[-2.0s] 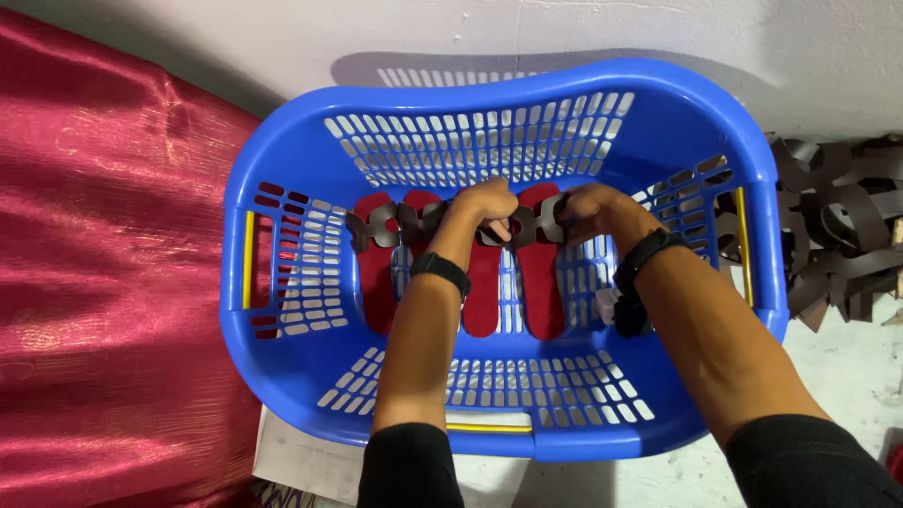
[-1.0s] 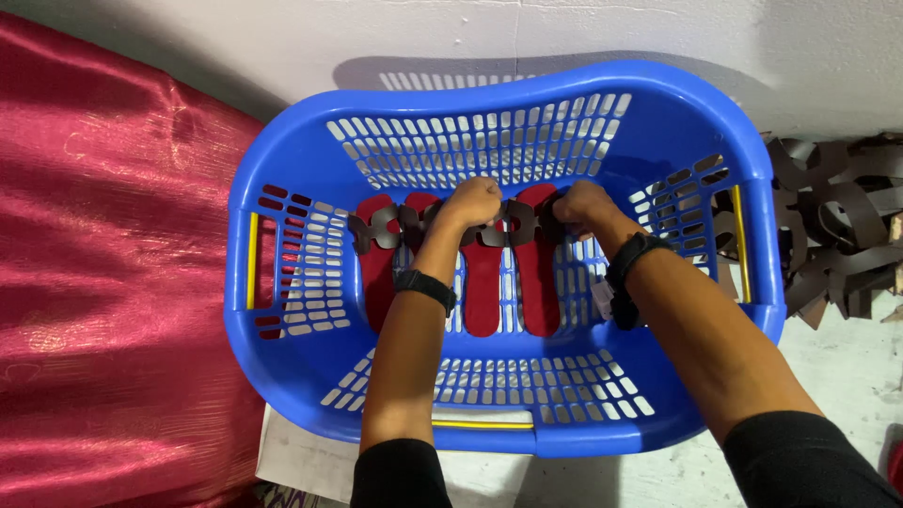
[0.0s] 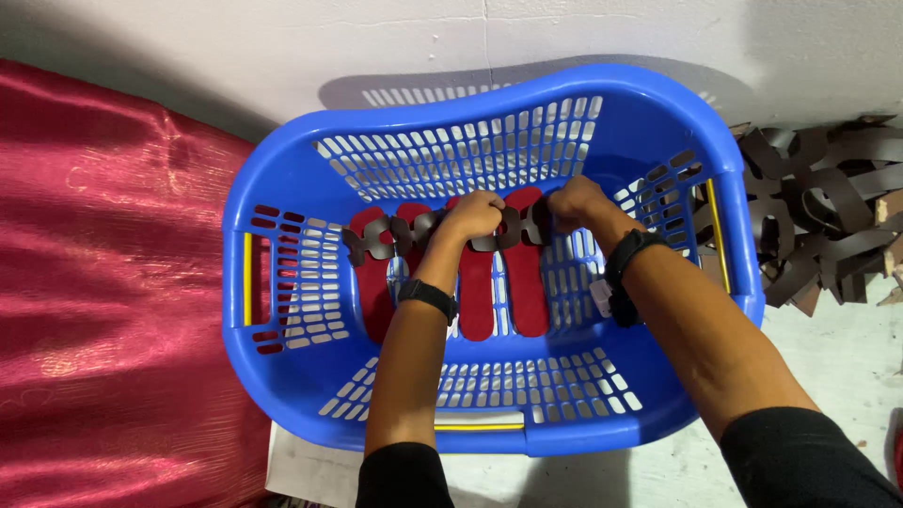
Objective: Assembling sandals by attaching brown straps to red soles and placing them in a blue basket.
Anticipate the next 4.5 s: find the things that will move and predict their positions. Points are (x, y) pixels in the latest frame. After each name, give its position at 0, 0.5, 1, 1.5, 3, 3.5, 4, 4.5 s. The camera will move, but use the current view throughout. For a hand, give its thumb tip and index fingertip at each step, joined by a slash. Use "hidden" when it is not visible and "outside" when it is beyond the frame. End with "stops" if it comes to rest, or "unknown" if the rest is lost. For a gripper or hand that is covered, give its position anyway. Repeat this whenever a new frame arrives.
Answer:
red sole: hidden hidden hidden outside outside outside (803, 473) (763, 444)
left hand: (490, 215)/(501, 206) (505, 212)/(514, 200) outside outside outside outside (804, 446)/(797, 425) (770, 421)/(752, 401)
right hand: (552, 202)/(561, 212) (548, 186)/(547, 189) outside outside outside outside (883, 426)/(869, 417) outside

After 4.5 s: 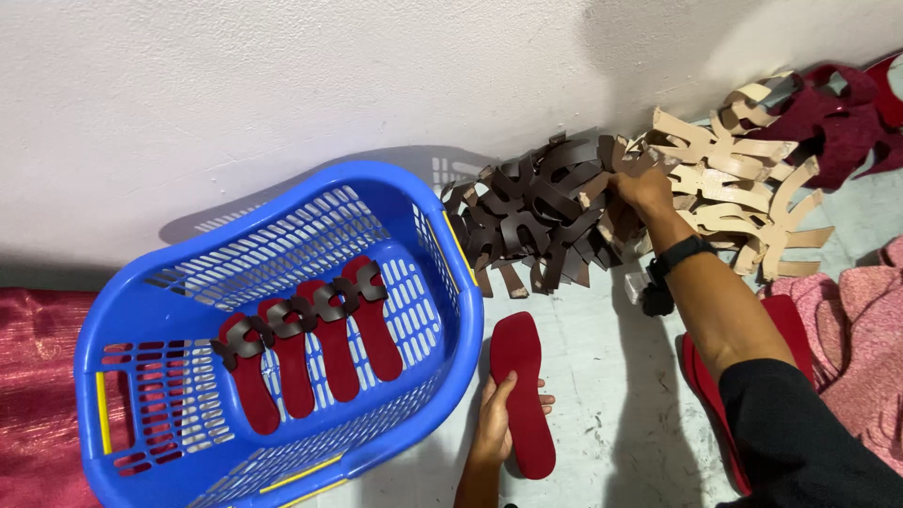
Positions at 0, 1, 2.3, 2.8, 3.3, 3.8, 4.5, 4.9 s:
red sole: (522, 394) (525, 402) outside outside outside outside outside outside
dark brown H-shaped strap: hidden hidden (625, 487) outside outside outside outside outside
left hand: (514, 373)/(519, 363) (519, 382)/(517, 365) (584, 491)/(592, 474) outside/(604, 507) outside/(560, 494) outside outside/(571, 498) outside/(565, 493)
right hand: (614, 180)/(632, 186) (502, 222)/(523, 203) (641, 480)/(631, 471) outside outside outside outside outside

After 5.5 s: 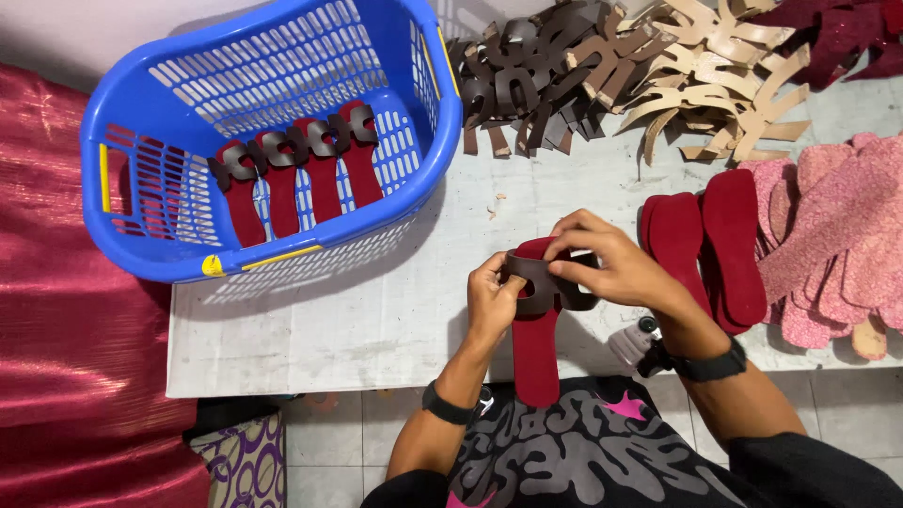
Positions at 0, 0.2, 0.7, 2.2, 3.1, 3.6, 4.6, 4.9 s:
red sole: (535, 322) (532, 316) (529, 304) (532, 301) (533, 299) (532, 298) (517, 289) (516, 293)
dark brown H-shaped strap: (550, 282) (546, 281) (539, 267) (543, 261) (551, 264) (546, 260) (514, 245) (511, 251)
left hand: (525, 273)/(527, 258) (522, 268)/(523, 252) (516, 261)/(523, 243) (521, 253)/(518, 236) (540, 247)/(543, 241) (525, 259)/(538, 240) (489, 258)/(501, 235) (493, 256)/(501, 237)
right hand: (552, 272)/(552, 261) (573, 269)/(564, 237) (570, 265)/(562, 228) (594, 251)/(571, 214) (548, 244)/(554, 243) (552, 238)/(545, 231) (549, 250)/(547, 229) (544, 258)/(542, 236)

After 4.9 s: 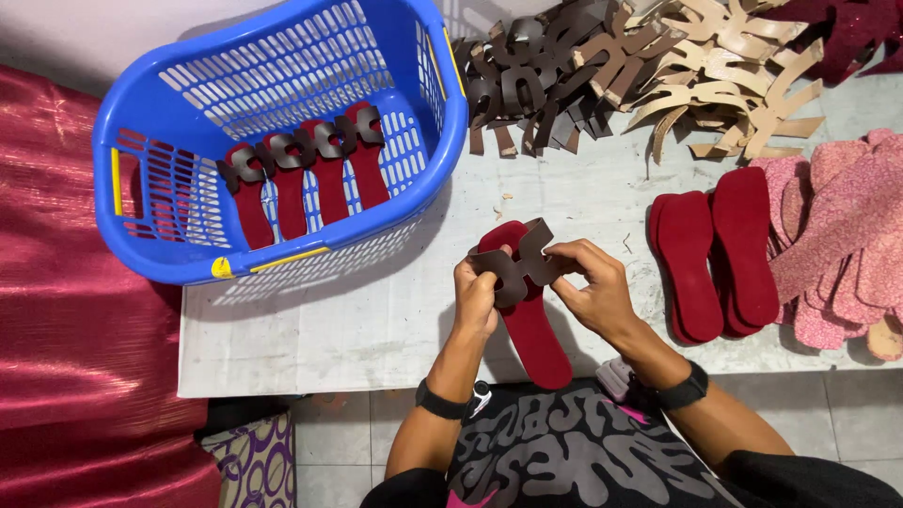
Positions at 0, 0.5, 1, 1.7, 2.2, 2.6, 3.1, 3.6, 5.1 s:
red sole: (522, 305) (524, 307) (525, 309) (523, 308) (526, 304) (533, 312) (527, 308) (527, 311) (617, 300)
dark brown H-shaped strap: (516, 264) (516, 265) (516, 268) (505, 262) (508, 260) (525, 269) (515, 264) (516, 268) (603, 255)
left hand: (499, 268)/(507, 249) (497, 271)/(504, 249) (497, 276)/(502, 250) (491, 271)/(493, 249) (494, 271)/(495, 248) (507, 281)/(509, 251) (498, 276)/(501, 251) (497, 281)/(502, 252) (581, 261)/(584, 241)
right hand: (550, 273)/(548, 251) (548, 276)/(546, 260) (547, 277)/(548, 267) (544, 275)/(542, 267) (546, 274)/(541, 261) (543, 279)/(539, 276) (547, 282)/(542, 268) (533, 279)/(527, 277) (617, 257)/(606, 239)

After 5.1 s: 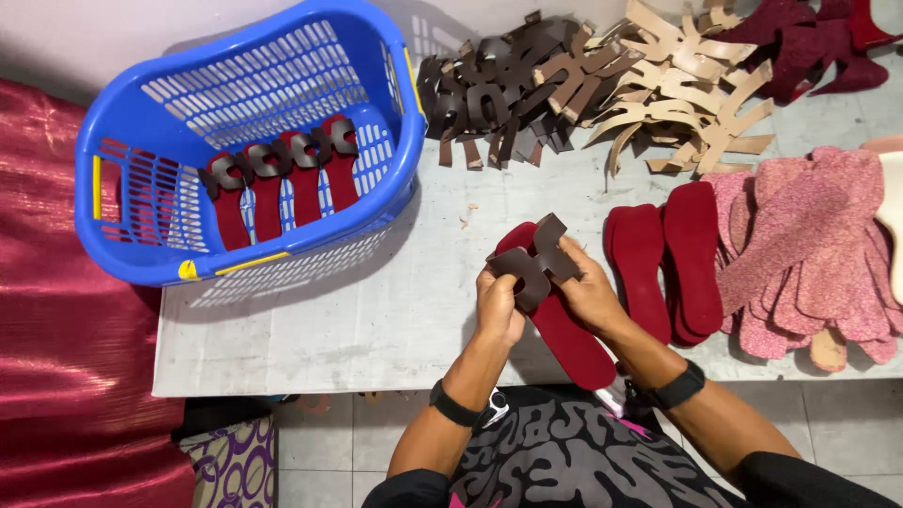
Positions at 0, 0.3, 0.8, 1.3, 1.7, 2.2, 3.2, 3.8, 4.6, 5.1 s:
red sole: (550, 306) (585, 302) (621, 278) (638, 264) (643, 260) (639, 264) (621, 270) (632, 269) (579, 283) (533, 291)
dark brown H-shaped strap: (538, 262) (570, 257) (612, 231) (632, 215) (632, 210) (624, 212) (602, 224) (619, 218) (564, 233) (518, 242)
left hand: (519, 268)/(522, 249) (554, 263)/(556, 244) (576, 249)/(572, 227) (623, 265)/(607, 232) (612, 254)/(598, 228) (610, 255)/(596, 230) (565, 252)/(576, 251) (607, 267)/(598, 241) (528, 251)/(547, 256) (468, 259)/(471, 236)
right hand: (547, 265)/(540, 248) (583, 257)/(567, 251) (626, 227)/(601, 232) (646, 210)/(618, 217) (649, 208)/(620, 213) (644, 212)/(614, 218) (617, 224)/(601, 219) (634, 219)/(615, 220) (579, 232)/(562, 225) (535, 239)/(522, 236)

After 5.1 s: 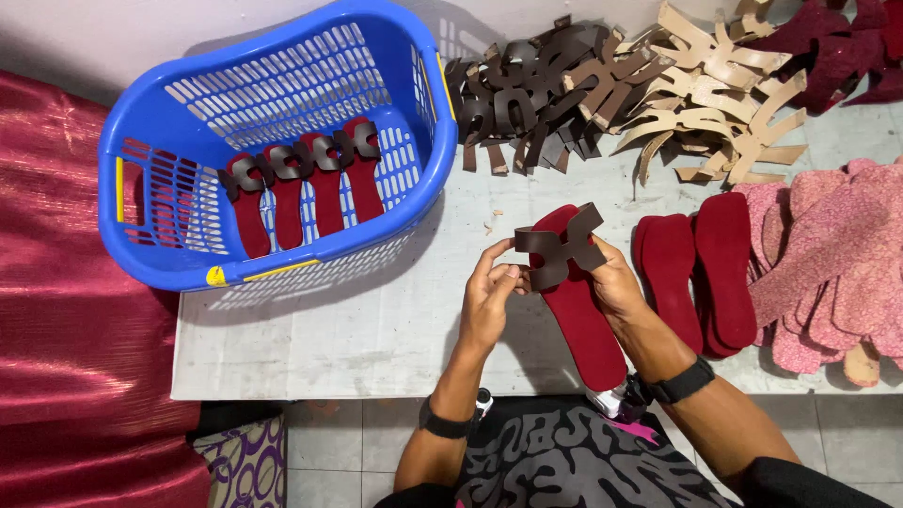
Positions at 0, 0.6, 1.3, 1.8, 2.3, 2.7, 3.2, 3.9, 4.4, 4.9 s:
red sole: (573, 298) (518, 306) (491, 319) (498, 319) (497, 314) (487, 315) (488, 323) (494, 331) stops
dark brown H-shaped strap: (562, 248) (506, 254) (477, 273) (480, 271) (480, 268) (473, 270) (475, 278) (485, 284) stops
left hand: (512, 266)/(513, 242) (477, 278)/(484, 253) (459, 280)/(470, 272) (461, 280)/(470, 271) (462, 274)/(465, 261) (451, 273)/(456, 261) (455, 282)/(461, 269) (465, 290)/(470, 273) stops
right hand: (577, 245)/(562, 242) (521, 254)/(509, 245) (484, 269)/(473, 258) (489, 267)/(480, 256) (492, 263)/(481, 255) (485, 278)/(477, 259) (484, 294)/(482, 264) (494, 297)/(490, 275) (496, 303)/(493, 278) (492, 300)/(490, 270)

